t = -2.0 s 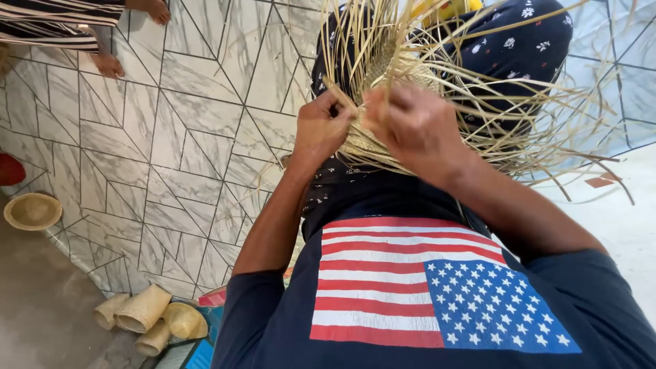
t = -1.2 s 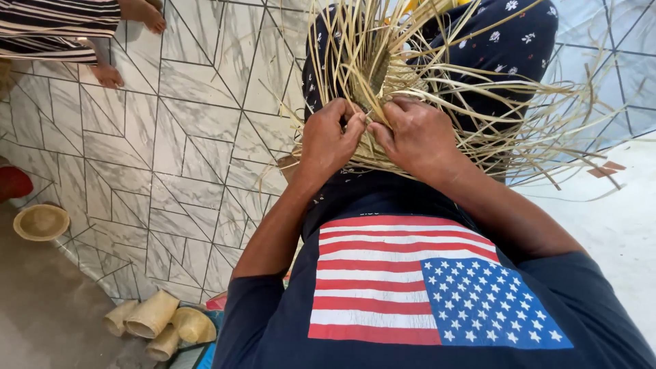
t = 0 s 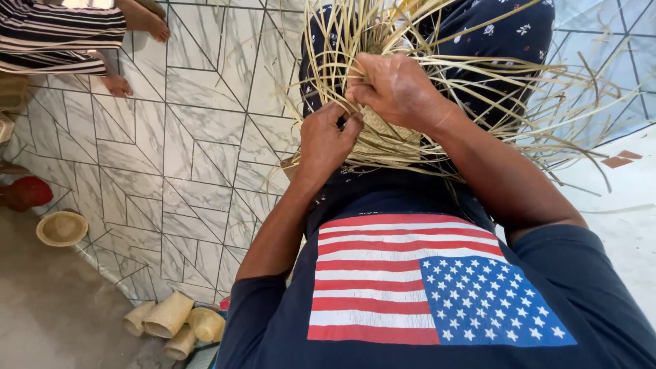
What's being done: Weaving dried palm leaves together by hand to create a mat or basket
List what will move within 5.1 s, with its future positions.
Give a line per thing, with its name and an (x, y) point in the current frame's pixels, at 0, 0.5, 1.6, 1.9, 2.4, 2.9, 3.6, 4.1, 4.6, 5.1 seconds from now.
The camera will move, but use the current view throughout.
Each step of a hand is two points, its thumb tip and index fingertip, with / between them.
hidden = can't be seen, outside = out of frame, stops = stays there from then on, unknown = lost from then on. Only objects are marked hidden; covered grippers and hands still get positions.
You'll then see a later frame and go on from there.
left hand: (357, 120)/(354, 115) (362, 111)/(358, 116) (358, 111)/(356, 111) (354, 114)/(354, 114) (359, 118)/(353, 118) (359, 106)/(358, 111) (360, 99)/(357, 113) (366, 103)/(365, 113) (356, 106)/(355, 107) (349, 67)/(352, 74)
right hand: (349, 91)/(360, 87) (362, 151)/(372, 146) (394, 109)/(394, 107) (371, 116)/(390, 120) (382, 125)/(398, 119) (386, 117)/(389, 108) (384, 110)/(383, 100) (390, 122)/(391, 120) (464, 228)/(458, 226) (374, 132)/(366, 123)

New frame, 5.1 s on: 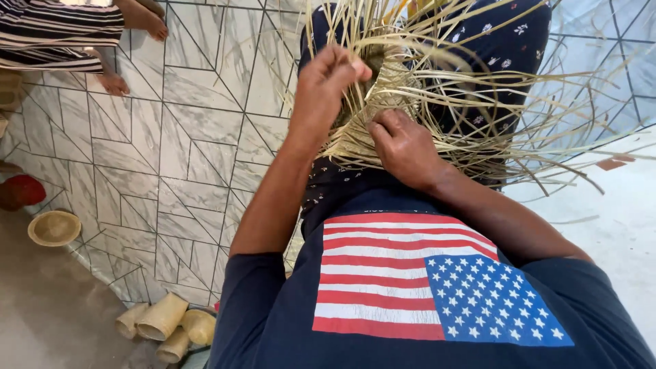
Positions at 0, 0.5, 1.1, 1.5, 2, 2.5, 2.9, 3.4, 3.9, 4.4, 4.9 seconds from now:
left hand: (356, 65)/(359, 72) (244, 9)/outside (359, 122)/(358, 119) (363, 114)/(354, 121) (363, 117)/(355, 123) (352, 123)/(351, 121) (368, 108)/(362, 110) (377, 109)/(361, 119) (370, 101)/(357, 113) (371, 94)/(359, 116) (374, 91)/(362, 109)
right hand: (376, 132)/(370, 122) (370, 131)/(371, 123) (380, 113)/(371, 94) (370, 107)/(372, 120) (370, 114)/(367, 120) (388, 134)/(390, 122) (393, 118)/(393, 100) (367, 76)/(370, 74) (401, 98)/(401, 99) (390, 113)/(408, 111) (371, 176)/(381, 173)

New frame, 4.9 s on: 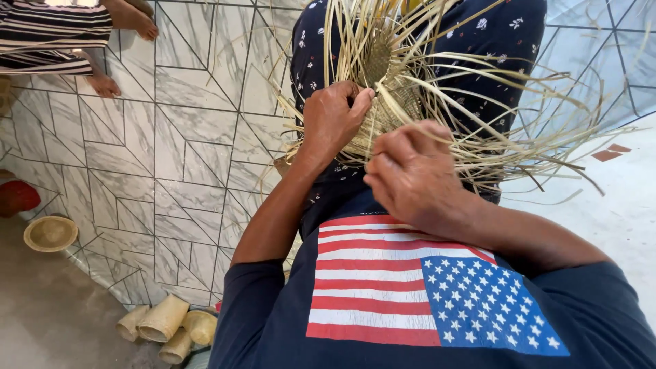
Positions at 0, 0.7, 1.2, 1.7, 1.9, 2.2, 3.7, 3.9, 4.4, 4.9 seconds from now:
partly woven palm leaf basket: (387, 98) (382, 98) (380, 98) (380, 108) (383, 109) (382, 111) (376, 114) stops
left hand: (367, 89)/(356, 108) (361, 100)/(357, 111) (363, 103)/(360, 105) (361, 113)/(354, 112) (353, 115)/(347, 112) (349, 114)/(349, 110) (341, 111)/(341, 114) (341, 111)/(342, 114) (343, 116)/(345, 116) (343, 120)/(345, 120)
right hand: (366, 176)/(377, 173) (382, 107)/(391, 108) (381, 102)/(391, 103) (382, 97)/(378, 43) (373, 75)/(380, 71) (380, 108)/(370, 85) (377, 110)/(358, 91) (367, 116)/(361, 101) (389, 96)/(394, 102) (371, 108)/(378, 113)

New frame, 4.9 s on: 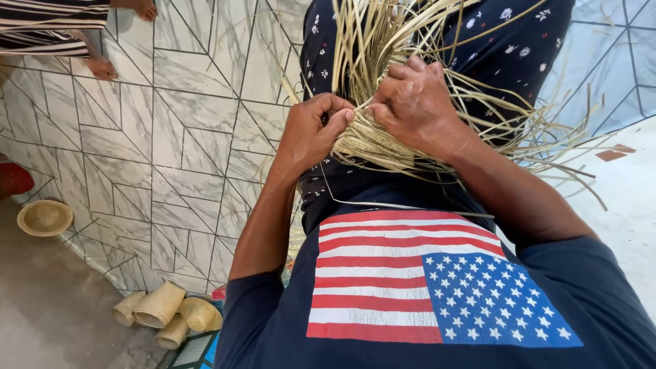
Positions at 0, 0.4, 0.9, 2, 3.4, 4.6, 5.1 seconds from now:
left hand: (349, 116)/(351, 116) (348, 117)/(352, 113) (335, 128)/(338, 109) (350, 106)/(350, 105) (351, 117)/(350, 122) (285, 141)/(286, 123) (142, 122)/(123, 102)
right hand: (377, 103)/(384, 108) (363, 113)/(375, 115) (394, 86)/(400, 85) (393, 112)/(394, 106) (376, 91)/(382, 97) (390, 120)/(399, 116) (400, 120)/(396, 116)

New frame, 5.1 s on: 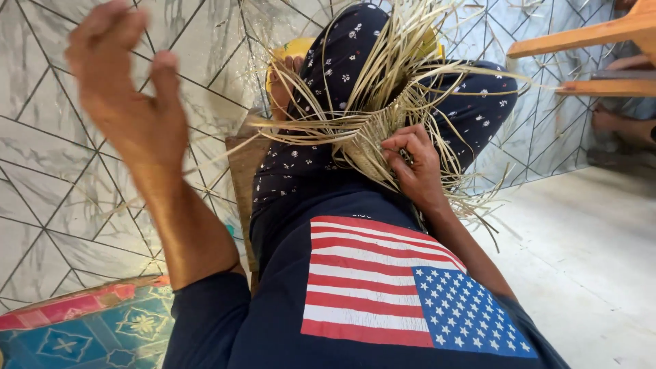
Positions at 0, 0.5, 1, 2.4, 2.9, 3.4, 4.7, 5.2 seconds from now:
partly woven palm leaf basket: (379, 128) (395, 120) (386, 123) (380, 132) (379, 132) (387, 127) (395, 135) (375, 137)
left hand: (172, 46)/(150, 13) (389, 107)/(378, 95) (362, 119)/(354, 118) (347, 124)/(340, 127) (346, 121)/(341, 127) (350, 126)/(346, 128) (356, 122)/(346, 122) (348, 122)/(342, 124)
right hand: (385, 148)/(384, 144) (389, 150)/(385, 147) (389, 142)/(377, 136) (369, 112)/(376, 107) (367, 106)/(373, 106) (379, 152)/(381, 147) (396, 103)/(399, 88) (354, 99)/(362, 103)

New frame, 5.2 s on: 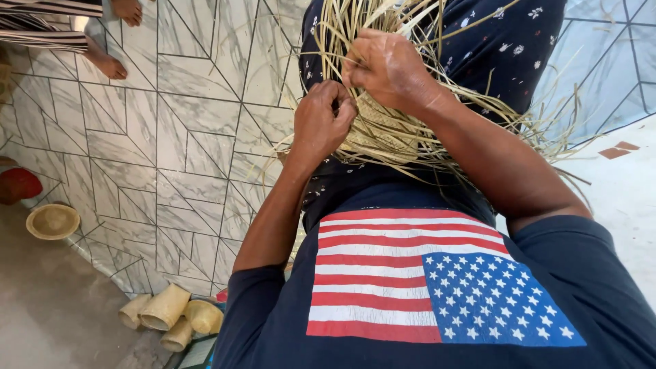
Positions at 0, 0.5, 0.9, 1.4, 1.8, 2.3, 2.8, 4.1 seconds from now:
partly woven palm leaf basket: (383, 109) (389, 99) (387, 100) (391, 106) (394, 108) (392, 111) (390, 110) (394, 100)
left hand: (348, 104)/(344, 108) (361, 108)/(357, 112) (360, 100)/(349, 109) (367, 102)/(355, 107) (360, 107)/(348, 110) (359, 107)/(348, 115) (361, 104)/(351, 113) (367, 94)/(363, 97)
right hand: (347, 78)/(356, 78) (366, 133)/(382, 130) (373, 104)/(388, 106) (377, 90)/(381, 107) (366, 96)/(363, 93) (368, 81)/(377, 78) (368, 72)/(375, 74) (382, 112)/(400, 120)

